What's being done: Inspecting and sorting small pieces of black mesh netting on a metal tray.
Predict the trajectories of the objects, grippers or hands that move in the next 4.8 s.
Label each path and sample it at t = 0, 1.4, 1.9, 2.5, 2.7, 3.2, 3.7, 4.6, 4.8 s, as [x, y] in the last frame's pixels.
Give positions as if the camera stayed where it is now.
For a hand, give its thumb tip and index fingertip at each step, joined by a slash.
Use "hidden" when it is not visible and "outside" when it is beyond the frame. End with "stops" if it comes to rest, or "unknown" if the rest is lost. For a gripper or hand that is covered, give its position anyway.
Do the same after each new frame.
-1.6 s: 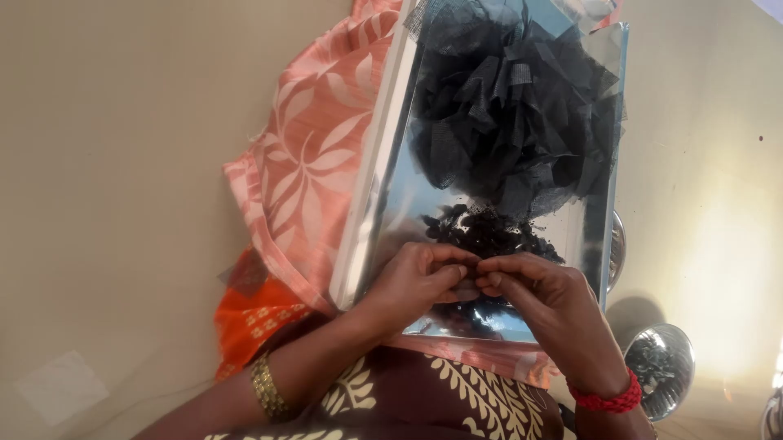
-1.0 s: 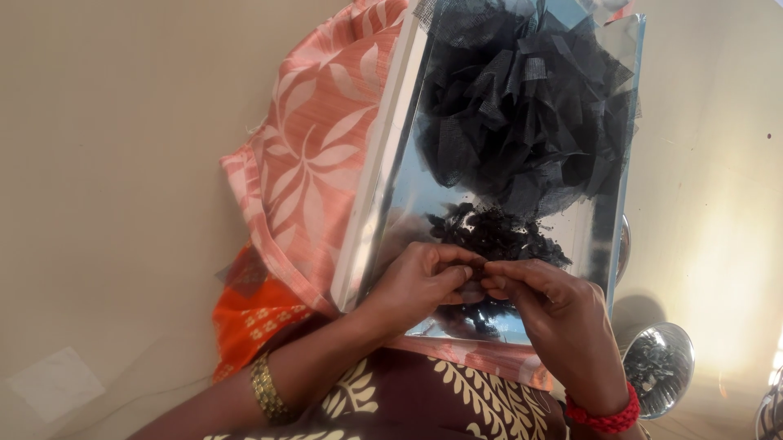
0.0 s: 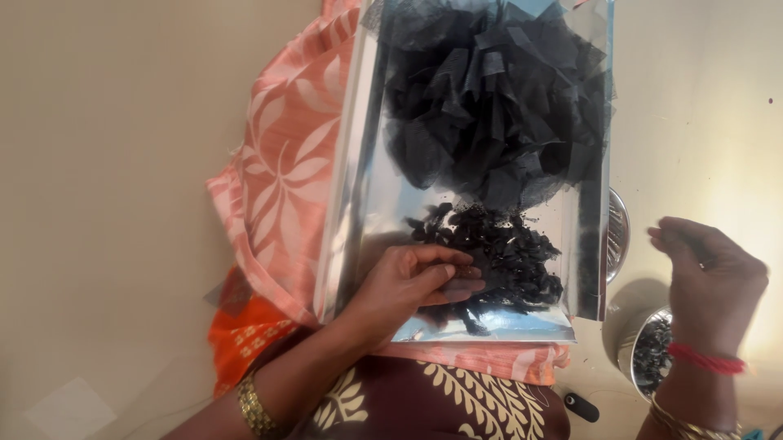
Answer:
small black mesh piece: [467, 271] [460, 277] [458, 279] [484, 268] [478, 265] [471, 268] [472, 269] [465, 268] [466, 271]
left hand: [449, 268]/[469, 260] [448, 274]/[462, 265] [446, 286]/[452, 275] [467, 286]/[475, 264] [467, 286]/[466, 266] [457, 271]/[465, 254] [458, 274]/[468, 260] [457, 281]/[459, 268] [460, 283]/[463, 269]
right hand: [667, 236]/[663, 221] [475, 292]/[472, 282] [469, 299]/[467, 287] [495, 282]/[495, 250] [487, 285]/[485, 256] [486, 279]/[475, 257] [489, 273]/[479, 259] [479, 293]/[467, 269] [475, 291]/[467, 279]

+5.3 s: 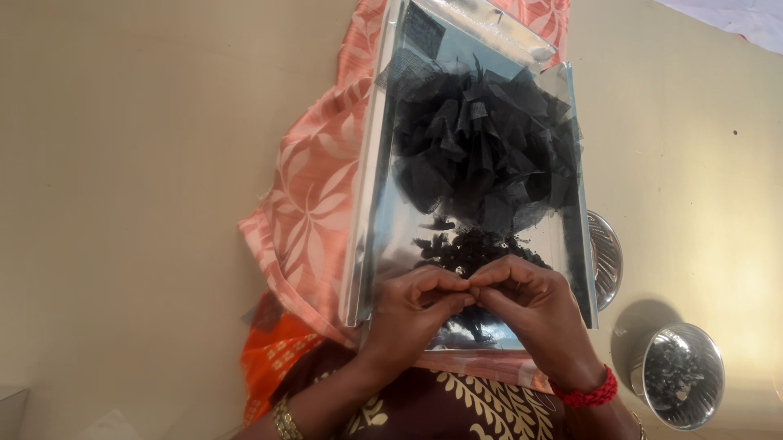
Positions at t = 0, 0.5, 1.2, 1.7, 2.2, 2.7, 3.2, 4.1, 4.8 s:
small black mesh piece: [473, 291] [467, 295] [470, 293] [465, 292] [479, 299] [469, 306] [480, 300] [473, 304] hidden
left hand: [467, 301]/[470, 287] [460, 299]/[464, 290] [462, 303]/[465, 294] [458, 300]/[461, 292] [471, 308]/[472, 298] [460, 307]/[466, 303] [473, 312]/[474, 303] [468, 315]/[463, 310] [450, 317]/[450, 306]
right hand: [479, 292]/[470, 286] [478, 302]/[472, 289] [482, 297]/[470, 288] [471, 306]/[465, 270] [491, 296]/[483, 294] [480, 319]/[462, 274] [485, 297]/[477, 277] [478, 295]/[471, 281] [545, 213]/[547, 208]

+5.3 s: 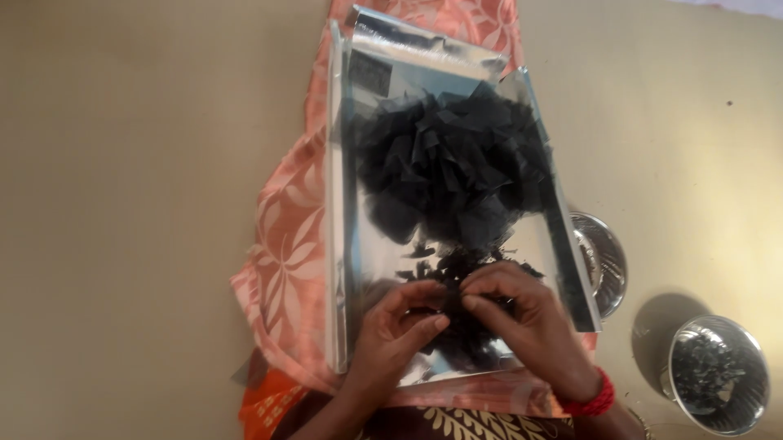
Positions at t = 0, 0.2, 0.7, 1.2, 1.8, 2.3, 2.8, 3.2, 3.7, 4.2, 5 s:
rectangular metal tray: [440, 207] [440, 207] [429, 200] [421, 200] [413, 195] stops
small black mesh piece: [451, 302] [437, 315] [427, 315] [446, 299] [458, 294] [459, 295] [457, 297] [459, 301] [458, 303] [460, 297] [449, 302]
left hand: [441, 320]/[437, 287] [426, 314]/[434, 307] [409, 300]/[415, 305] [431, 289]/[438, 291] [447, 285]/[455, 282] [446, 286]/[456, 278] [443, 286]/[456, 280] [444, 292]/[458, 285] [446, 295]/[459, 289] [444, 296]/[455, 287] [439, 301]/[457, 295]
right hand: [470, 303]/[464, 298] [451, 315]/[448, 305] [538, 256]/[550, 234] [536, 279]/[545, 234] [572, 244]/[571, 232] [538, 238]/[532, 234] [558, 257]/[555, 248] [548, 256]/[541, 253] [547, 248]/[537, 252] [588, 242]/[583, 233] [474, 301]/[455, 288]

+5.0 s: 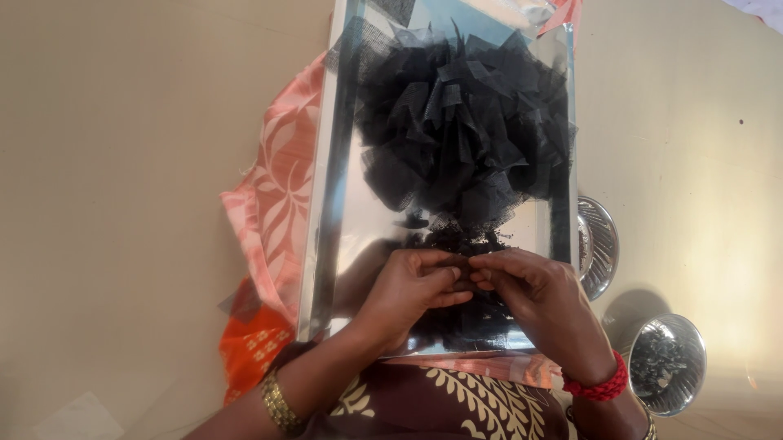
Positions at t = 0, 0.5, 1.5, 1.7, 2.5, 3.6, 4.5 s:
left hand: [456, 268]/[473, 266] [457, 270]/[473, 268] [458, 267]/[474, 262] [457, 267]/[473, 262] [456, 266]/[468, 260] [465, 270]/[477, 263] [460, 258]/[470, 249]
right hand: [493, 276]/[476, 259] [489, 277]/[476, 260] [492, 268]/[479, 252] [493, 271]/[481, 252] [569, 242]/[558, 230] [485, 270]/[478, 262] [473, 293]/[478, 257]

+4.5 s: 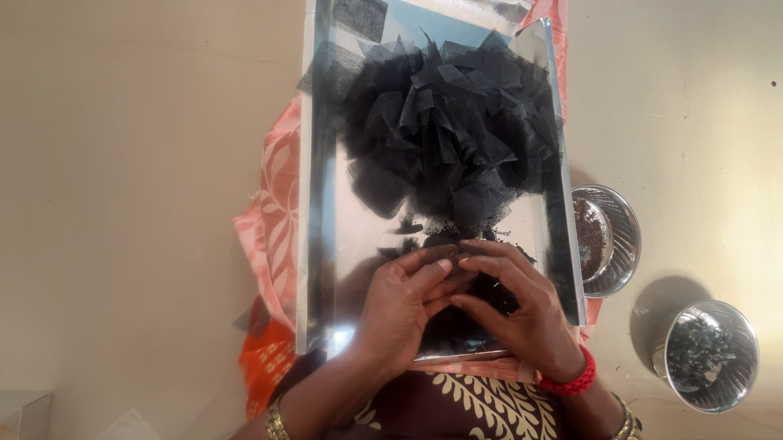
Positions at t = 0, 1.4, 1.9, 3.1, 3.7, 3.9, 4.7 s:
left hand: [446, 263]/[458, 252] [446, 264]/[455, 251] [436, 258]/[450, 250] [440, 269]/[447, 260] [445, 270]/[451, 263] [445, 272]/[450, 263] [452, 279]/[463, 258]
right hand: [464, 297]/[464, 260] [463, 282]/[460, 262] [465, 283]/[461, 271] [467, 285]/[461, 272] [466, 282]/[462, 255] [466, 280]/[460, 263] [479, 276]/[476, 266]

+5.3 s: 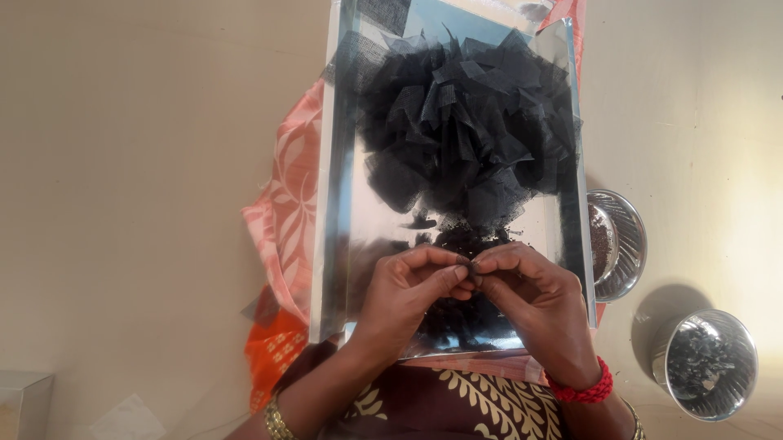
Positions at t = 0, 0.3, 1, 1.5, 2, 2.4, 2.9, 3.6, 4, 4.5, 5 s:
small black mesh piece: [472, 270] [473, 270] [473, 269] [477, 282] [469, 278] [475, 277] [474, 279] [483, 297] [492, 298] [476, 300] [493, 307]
left hand: [458, 274]/[466, 265] [464, 274]/[469, 271] [464, 277]/[472, 271] [464, 281]/[470, 260] [461, 277]/[470, 264] [466, 284]/[475, 267] [467, 284]/[473, 271] [473, 297]/[482, 288] [482, 307]/[488, 293] [470, 303]/[476, 297] [484, 318]/[486, 305]
right hand: [482, 281]/[479, 269] [483, 277]/[478, 264] [483, 278]/[475, 259] [486, 286]/[475, 271] [477, 287]/[465, 266] [483, 276]/[473, 268] [483, 285]/[475, 271] [494, 308]/[488, 296] [502, 287]/[497, 285] [496, 320]/[477, 296] [503, 301]/[502, 288]

